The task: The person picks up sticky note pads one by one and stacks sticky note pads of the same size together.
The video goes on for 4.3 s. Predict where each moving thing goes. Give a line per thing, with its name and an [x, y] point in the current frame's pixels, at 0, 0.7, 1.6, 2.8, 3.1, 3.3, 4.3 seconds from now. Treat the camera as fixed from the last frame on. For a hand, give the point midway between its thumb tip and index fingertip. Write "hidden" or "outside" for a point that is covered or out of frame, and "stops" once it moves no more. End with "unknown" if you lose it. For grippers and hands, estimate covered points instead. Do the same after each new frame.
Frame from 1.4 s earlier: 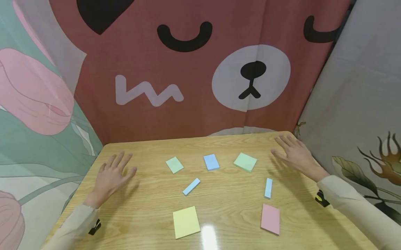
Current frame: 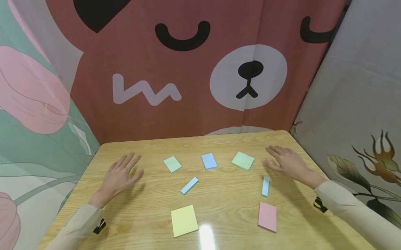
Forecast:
left hand: [143, 165] [149, 166] [154, 165] [160, 171] [163, 174] unknown
right hand: [268, 157] [267, 165] [266, 171] [264, 178] [264, 179] [264, 180] [264, 186]

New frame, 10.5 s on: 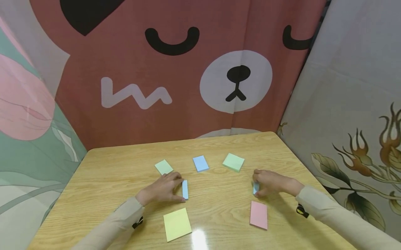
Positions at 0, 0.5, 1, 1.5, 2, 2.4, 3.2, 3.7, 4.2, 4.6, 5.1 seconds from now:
narrow light blue sticky note pad: [256, 187] [256, 187] [256, 187] [256, 187] [256, 187] [256, 186] [254, 185] [253, 182] [251, 182] [250, 181] [248, 180]
right hand: [258, 191] [258, 191] [257, 191] [259, 187] [258, 183] [257, 187] [256, 187] [255, 185] [253, 184] stops

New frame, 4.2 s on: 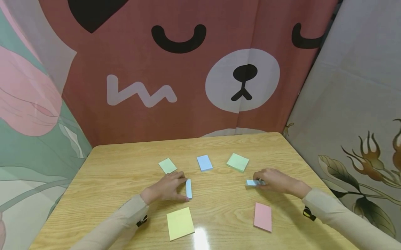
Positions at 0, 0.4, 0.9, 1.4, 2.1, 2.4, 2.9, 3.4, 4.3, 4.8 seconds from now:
narrow light blue sticky note pad: [256, 183] [254, 182] [253, 181] [250, 180] [245, 180] [245, 180] [243, 181] [242, 181] [240, 180] [237, 181]
right hand: [258, 185] [257, 184] [255, 184] [252, 183] [248, 182] [248, 183] [246, 183] [245, 183] [243, 182] [239, 183]

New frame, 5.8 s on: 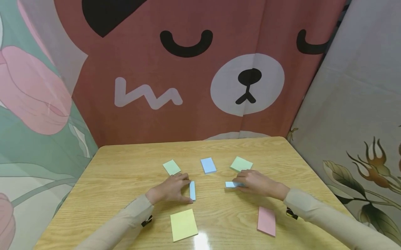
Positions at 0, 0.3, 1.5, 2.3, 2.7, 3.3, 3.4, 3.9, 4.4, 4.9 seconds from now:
narrow light blue sticky note pad: [234, 185] [233, 184] [227, 185] [223, 187] [218, 188] [214, 186] [214, 186] [209, 186] [205, 186] [199, 186]
right hand: [237, 186] [234, 187] [229, 187] [224, 188] [221, 188] [216, 187] [215, 187] [211, 186] [207, 186] [202, 186]

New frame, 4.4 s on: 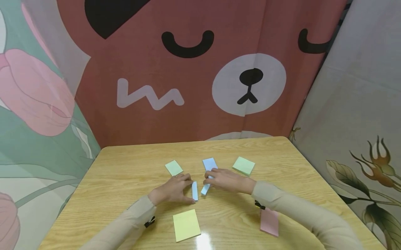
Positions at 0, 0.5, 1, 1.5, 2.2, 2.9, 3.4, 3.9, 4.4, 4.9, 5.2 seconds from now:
narrow light blue sticky note pad: [207, 186] [201, 186] [199, 188] [197, 189] stops
right hand: [209, 186] [204, 186] [202, 188] [200, 191] [199, 189] [198, 196] stops

